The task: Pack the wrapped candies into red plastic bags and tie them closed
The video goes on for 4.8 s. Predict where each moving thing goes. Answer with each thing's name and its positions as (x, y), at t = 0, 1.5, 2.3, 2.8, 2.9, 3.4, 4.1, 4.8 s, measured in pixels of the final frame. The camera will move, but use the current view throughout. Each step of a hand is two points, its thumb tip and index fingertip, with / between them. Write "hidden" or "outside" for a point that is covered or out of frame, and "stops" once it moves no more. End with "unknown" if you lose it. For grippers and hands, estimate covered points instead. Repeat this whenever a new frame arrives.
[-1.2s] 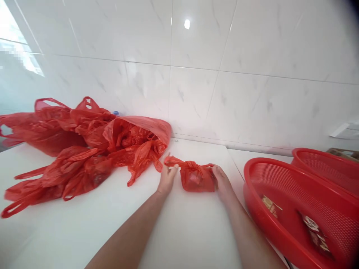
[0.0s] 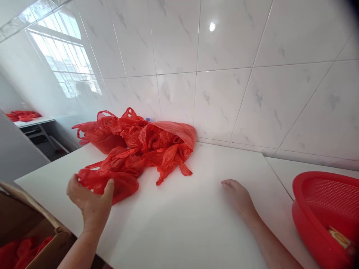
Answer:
red plastic bag: hidden (223, 176) (221, 174) (222, 176) (221, 177) (225, 184) (213, 182) (216, 185)
left hand: (115, 179)/(81, 170) (200, 172)/(203, 173) (205, 183)/(209, 177) (210, 180)/(211, 184) (208, 176)/(209, 181) (200, 167)/(196, 173) (196, 161)/(195, 164) (212, 193)/(211, 173)
right hand: (224, 183)/(222, 184) (243, 177)/(245, 185) (250, 181)/(251, 175) (230, 184)/(236, 169) (233, 184)/(235, 174) (259, 176)/(254, 179) (225, 183)/(225, 181) (225, 188)/(229, 189)

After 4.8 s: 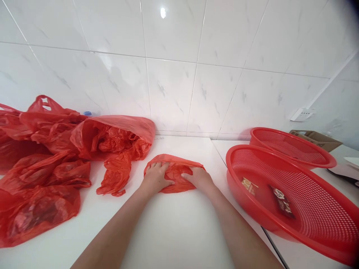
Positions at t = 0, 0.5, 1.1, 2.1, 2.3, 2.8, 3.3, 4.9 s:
red plastic bag: (176, 174) (178, 178) (179, 177) (181, 173) (182, 173) (180, 172) (186, 174) (185, 175)
left hand: (173, 182)/(171, 164) (171, 188)/(175, 171) (171, 181)/(177, 167) unknown
right hand: (183, 174)/(186, 174) (192, 165)/(195, 163) (181, 172)/(180, 164) (188, 167)/(192, 158) (192, 166)/(196, 158) (182, 173)/(186, 165) (185, 169)/(190, 160) unknown

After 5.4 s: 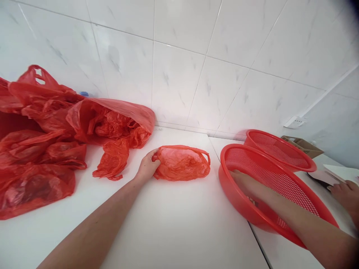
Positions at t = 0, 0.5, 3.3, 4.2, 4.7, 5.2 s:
red plastic bag: (181, 164) (179, 162) (180, 162) (174, 162) (178, 160) (186, 161)
gold and red candy packet: hidden (244, 150) (177, 164) (177, 164) (177, 164) (185, 161)
dark brown candy packet: (268, 196) (268, 196) hidden (177, 154) (177, 154) (187, 154)

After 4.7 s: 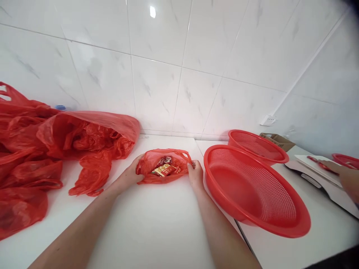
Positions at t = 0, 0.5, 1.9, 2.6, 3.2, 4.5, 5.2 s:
red plastic bag: (164, 167) (172, 167) (166, 164) (163, 168) (164, 174) (164, 180) (166, 179)
gold and red candy packet: (163, 170) (171, 168) (163, 164) hidden hidden hidden hidden
dark brown candy packet: (165, 161) (174, 160) hidden hidden hidden hidden hidden
left hand: (147, 176)/(147, 155) (145, 170)/(142, 159) (158, 168)/(150, 152) (141, 155)/(146, 155) (149, 161)/(152, 160) (159, 165)/(156, 170) (162, 171)/(158, 174)
right hand: (190, 163)/(190, 164) (202, 165)/(201, 164) (176, 169)/(179, 151) (190, 150)/(187, 154) unknown

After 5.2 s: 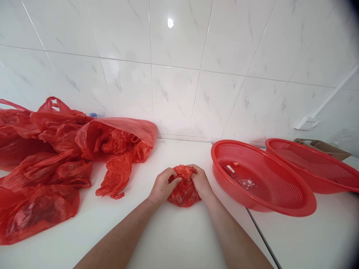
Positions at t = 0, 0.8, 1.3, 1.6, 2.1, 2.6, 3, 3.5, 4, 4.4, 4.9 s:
red plastic bag: (183, 188) (178, 180) (181, 186) (165, 173) (44, 160) hidden hidden hidden hidden hidden hidden
red plastic bag: (116, 177) (116, 177) (116, 177) (116, 177) (116, 177) (120, 176) (163, 179) (177, 172) (182, 164) (167, 167) (171, 165)
left hand: (179, 178)/(175, 182) (153, 163)/(149, 171) (177, 188)/(180, 179) (155, 169)/(155, 169) (54, 160)/(28, 154) (123, 182)/(123, 180) (165, 186)/(166, 185) (155, 168)/(152, 171) (175, 184)/(172, 167) (162, 171)/(163, 169) (152, 172)/(143, 159)
right hand: (187, 174)/(185, 170) (201, 172)/(197, 171) (185, 176)/(182, 178) (181, 178)/(181, 168) (190, 169)/(187, 168) (187, 171)/(185, 170) (172, 187)/(170, 182) (197, 167)/(197, 166) (194, 164)/(180, 165) (178, 180)/(176, 177) (197, 169)/(201, 164)

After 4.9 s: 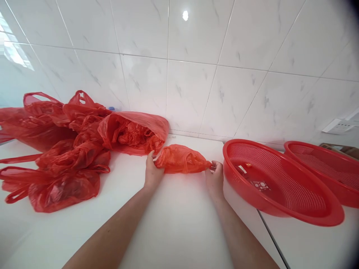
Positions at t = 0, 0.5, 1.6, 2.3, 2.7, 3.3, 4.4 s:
red plastic bag: (182, 160) (187, 162) (185, 171) (186, 190) (188, 183) (187, 183) (187, 180)
red plastic colander basket: (279, 182) (279, 182) (279, 182) (279, 182) (279, 182) (279, 182) (294, 191)
left hand: (164, 165)/(155, 152) (174, 171)/(172, 172) (171, 171)/(177, 166) (183, 183)/(192, 177) (178, 187)/(186, 169) (179, 179)/(181, 169) (164, 167)/(165, 163)
right hand: (208, 166)/(212, 161) (176, 187)/(166, 182) (193, 180)/(193, 176) (198, 176)/(205, 185) (200, 177)/(202, 176) (197, 175)/(194, 172) (279, 232)/(261, 213)

